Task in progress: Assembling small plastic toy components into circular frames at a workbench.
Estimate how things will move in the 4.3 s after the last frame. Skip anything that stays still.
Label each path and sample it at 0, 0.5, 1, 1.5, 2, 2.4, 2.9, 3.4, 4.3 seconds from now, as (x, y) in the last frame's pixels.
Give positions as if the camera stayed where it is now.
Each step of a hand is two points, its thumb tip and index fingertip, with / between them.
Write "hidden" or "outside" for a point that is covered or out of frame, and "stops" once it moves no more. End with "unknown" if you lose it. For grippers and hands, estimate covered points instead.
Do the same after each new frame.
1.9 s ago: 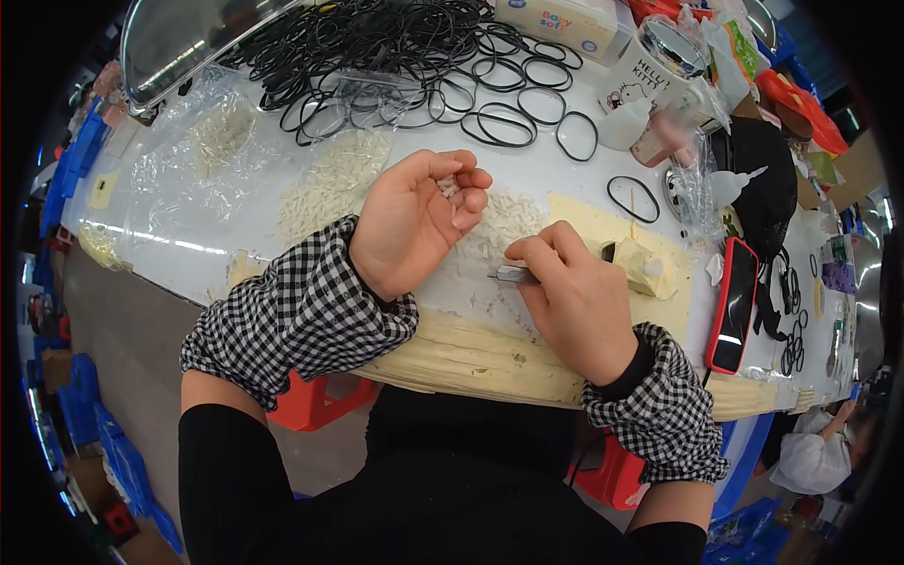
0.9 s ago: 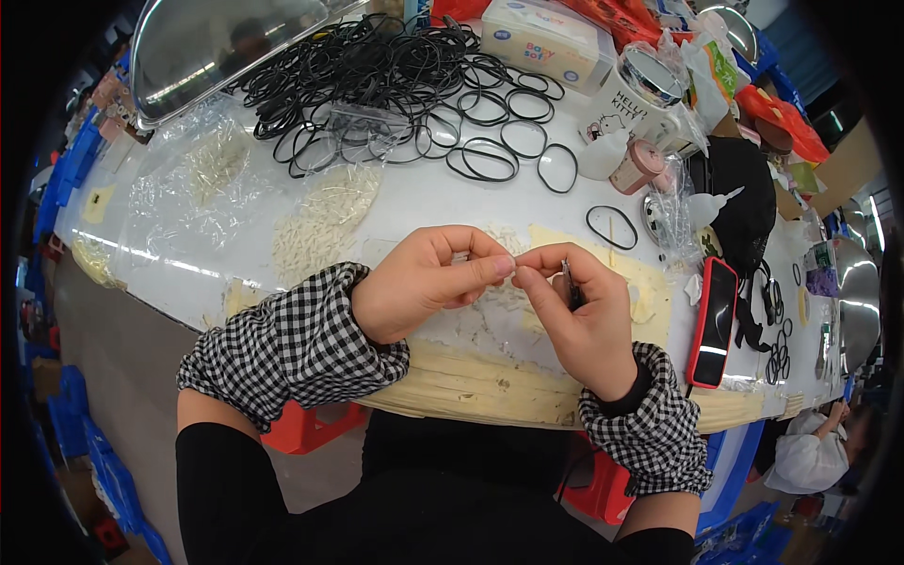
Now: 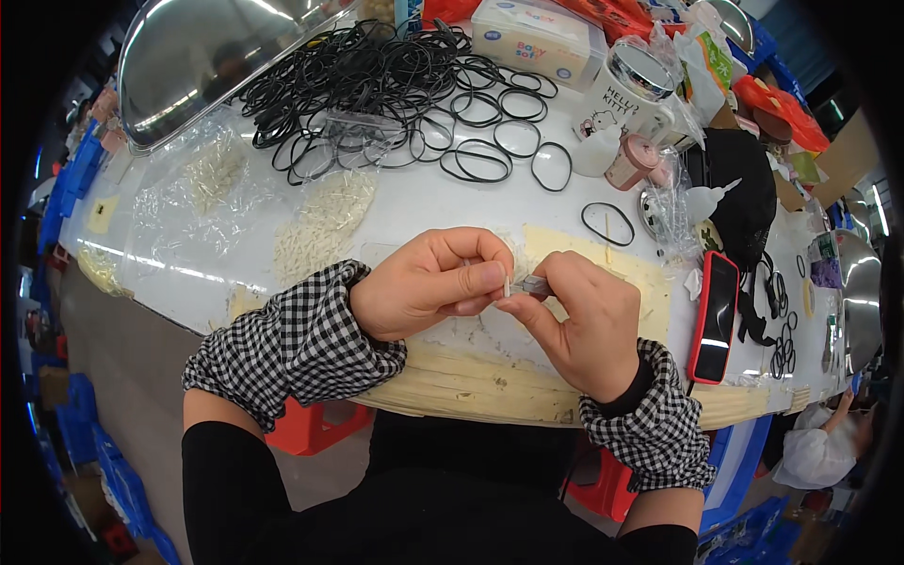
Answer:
small metal craft knife: (534, 285) (528, 291) (536, 339) (519, 331) (551, 289) (538, 286) (536, 285) (533, 287) (503, 346)
handful of small white plastic parts: (507, 285) (504, 287) (451, 244) (470, 258) (489, 273) (505, 286) (506, 288) (505, 290) (444, 247)
left hand: (496, 268)/(501, 285) (495, 268)/(497, 284) (447, 219)/(465, 231) (479, 241)/(492, 259) (492, 269)/(508, 274) (494, 269)/(515, 280) (495, 273)/(509, 283) (492, 275)/(504, 289) (450, 214)/(465, 231)
right hand: (498, 303)/(546, 295) (499, 309)/(546, 303) (551, 338)/(550, 329) (540, 323)/(536, 310) (513, 312)/(544, 278) (505, 299)/(557, 293) (503, 299)/(556, 297) (503, 302)/(556, 302) (507, 361)/(524, 344)

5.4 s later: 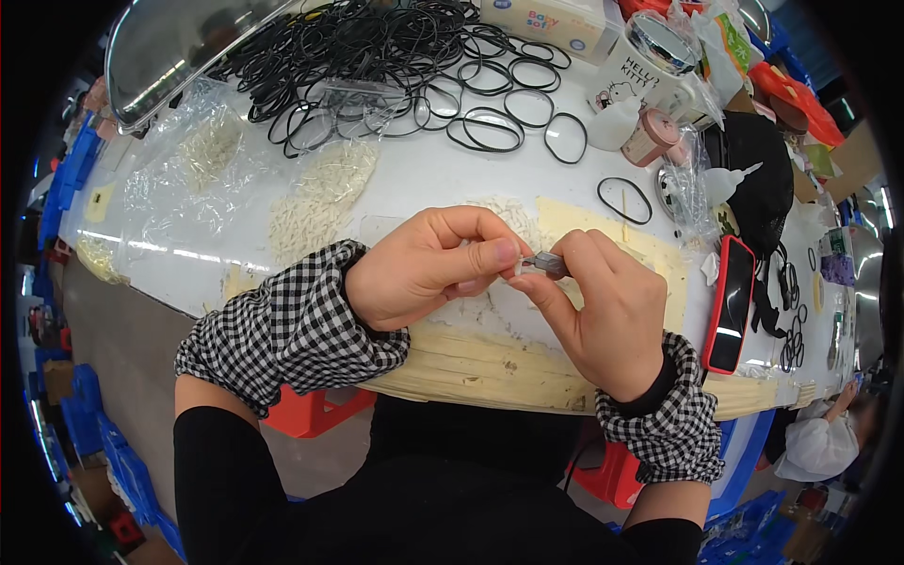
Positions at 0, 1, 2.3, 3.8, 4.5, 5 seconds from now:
small metal craft knife: (548, 263) (529, 280) (569, 253) (548, 256) (546, 260) (570, 273)
handful of small white plastic parts: (517, 267) (451, 221) hidden (519, 256) (518, 260) (451, 215)
left hand: (508, 243)/(520, 259) (472, 188)/(482, 204) (517, 254)/(521, 272) (504, 234)/(517, 255) (508, 239)/(515, 260) (453, 184)/(464, 203)
right hand: (514, 282)/(566, 273) (510, 298)/(541, 288) (538, 257)/(551, 243) (510, 270)/(563, 265) (509, 271)/(561, 276) (549, 272)/(580, 265)

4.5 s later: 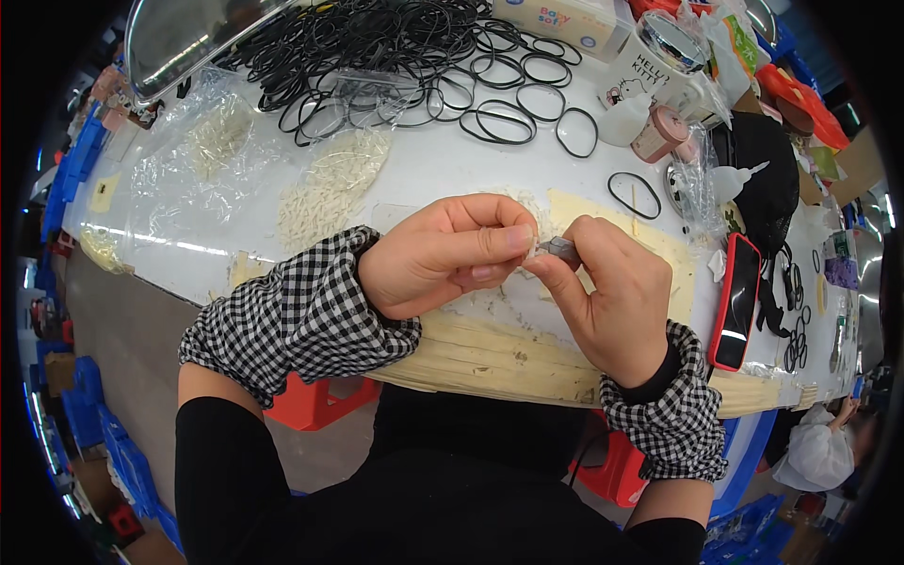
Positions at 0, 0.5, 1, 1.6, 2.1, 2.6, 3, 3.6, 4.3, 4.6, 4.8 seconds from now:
small metal craft knife: (559, 250) (581, 264) (551, 275) (549, 275) (580, 254) (564, 255) (562, 262) (561, 260) (545, 314) (571, 281) (573, 281)
handful of small white plastic parts: (533, 249) (464, 204) (456, 195) hidden hidden (534, 258) (534, 264) (530, 266) (472, 221) (538, 260) (539, 255)
left hand: (523, 227)/(529, 249) (467, 173)/(478, 192) (450, 164)/(469, 174) (513, 218)/(518, 231) (521, 226)/(535, 239) (524, 242)/(535, 258) (523, 245)/(531, 261) (523, 246)/(523, 261) (486, 198)/(500, 208) (526, 243)/(544, 255) (527, 250)/(544, 267)
right hand: (523, 260)/(573, 267) (561, 262)/(591, 256) (565, 272)/(557, 259) (565, 282)/(562, 258) (536, 271)/(568, 249) (525, 273)/(573, 266) (526, 278)/(575, 278) (525, 280)/(574, 276) (575, 307)/(572, 299) (566, 282)/(562, 256) (558, 278)/(559, 251)

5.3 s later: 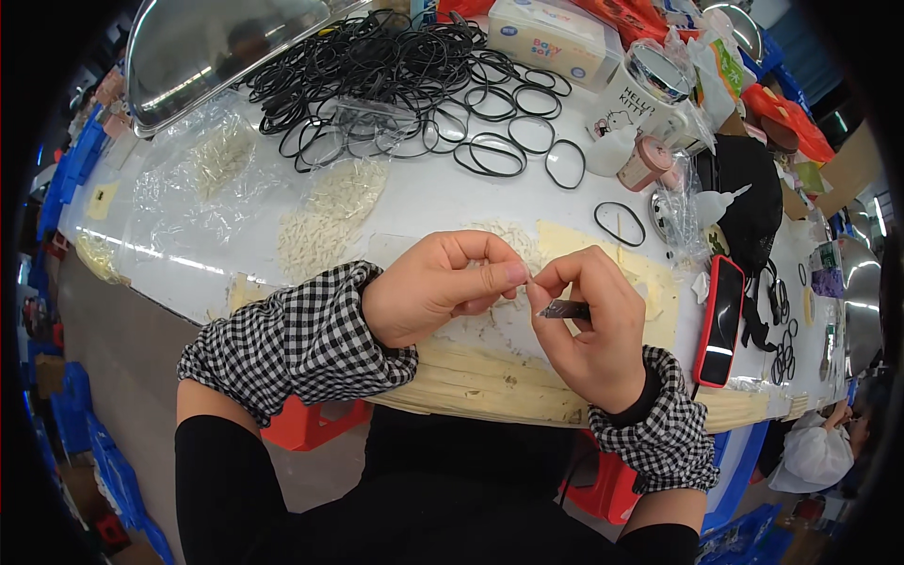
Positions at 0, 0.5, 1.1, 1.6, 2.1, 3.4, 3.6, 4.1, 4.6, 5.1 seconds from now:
small metal craft knife: (566, 309) (548, 288) (549, 295) (543, 297) (577, 361) (592, 364) (592, 364) (592, 364) (629, 353) (634, 328)
handful of small white plastic parts: (528, 278) (523, 293) (524, 295) (519, 296) (470, 251) hidden hidden (460, 228) hidden hidden
left hand: (516, 265)/(522, 281) (510, 274)/(512, 289) (512, 274)/(514, 287) (507, 273)/(510, 286) (487, 220)/(487, 248) (477, 181)/(470, 193) (476, 179)/(471, 195) (478, 184)/(496, 206) (512, 351)/(532, 341) (536, 292)/(539, 304)
right hand: (535, 305)/(548, 285) (513, 309)/(561, 299) (513, 310)/(563, 305) (509, 313)/(559, 311) (588, 362)/(596, 356) outside outside (613, 373)/(618, 352) (623, 353)/(629, 346) (595, 334)/(611, 313)

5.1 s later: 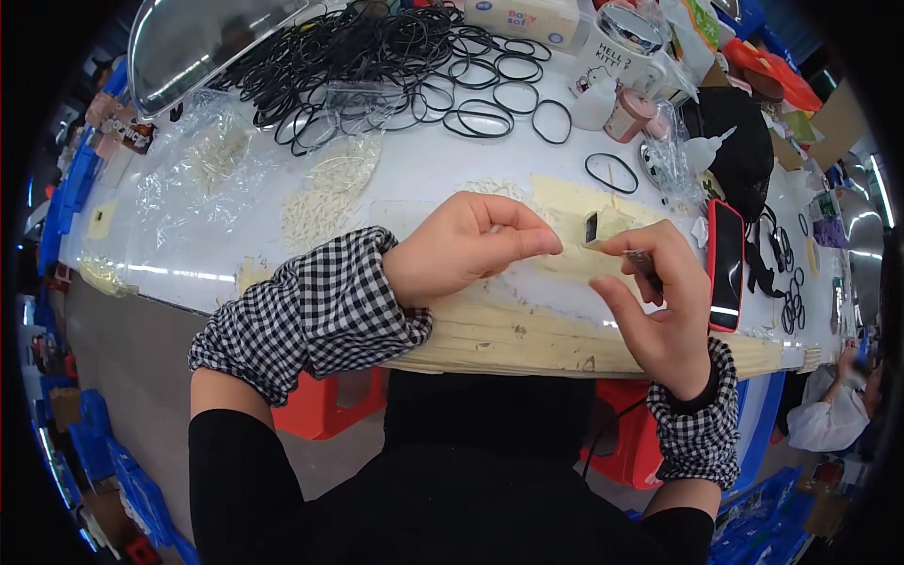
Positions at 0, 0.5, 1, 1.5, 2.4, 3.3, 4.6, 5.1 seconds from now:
small metal craft knife: (640, 261) (546, 259) (553, 252) (543, 235) (536, 238) (523, 277) (581, 240) (570, 248)
handful of small white plastic parts: hidden hidden hidden (516, 239) (508, 244) (456, 201) (527, 220) (529, 227)
left hand: (541, 242)/(546, 255) (503, 214)/(523, 230) (501, 202)/(515, 221) (508, 216)/(522, 230) (507, 217)/(514, 233) (458, 172)/(469, 186) (512, 210)/(522, 229) (514, 217)/(528, 227)
right hand: (603, 275)/(616, 251) (532, 237)/(533, 221) (541, 247)/(537, 220) (514, 257)/(558, 243) (513, 257)/(551, 250) (526, 289)/(534, 272) (555, 236)/(542, 210) (542, 244)/(527, 199)

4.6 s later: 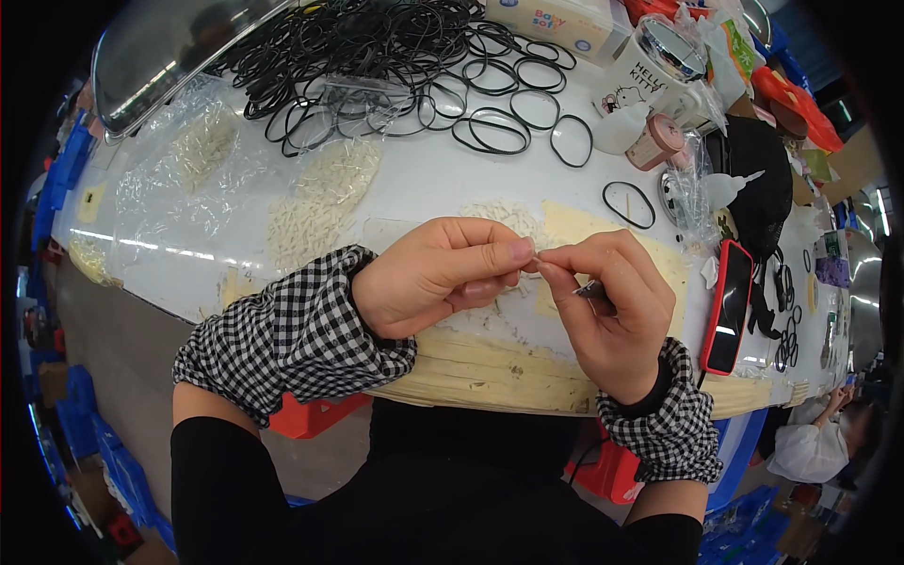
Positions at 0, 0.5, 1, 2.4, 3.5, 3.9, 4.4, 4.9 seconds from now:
small metal craft knife: (592, 291) (578, 299) (574, 278) (549, 284) (527, 291) (518, 287) (551, 296) (558, 263)
handful of small white plastic parts: (535, 257) (536, 266) (531, 248) (529, 280) (460, 223) (456, 232) (492, 246) (531, 262)
left hand: (519, 245)/(528, 266) (521, 254)/(535, 264) (513, 236)/(528, 253) (519, 257)/(531, 270) (473, 185)/(480, 208) (484, 192)/(490, 214) (515, 245)/(521, 265) (518, 242)/(526, 256)
right hand: (563, 276)/(553, 252) (548, 283)/(539, 239) (532, 287)/(544, 244) (515, 295)/(560, 289) (522, 302)/(534, 286) (528, 294)/(526, 275) (549, 269)/(555, 256) (524, 282)/(562, 277)

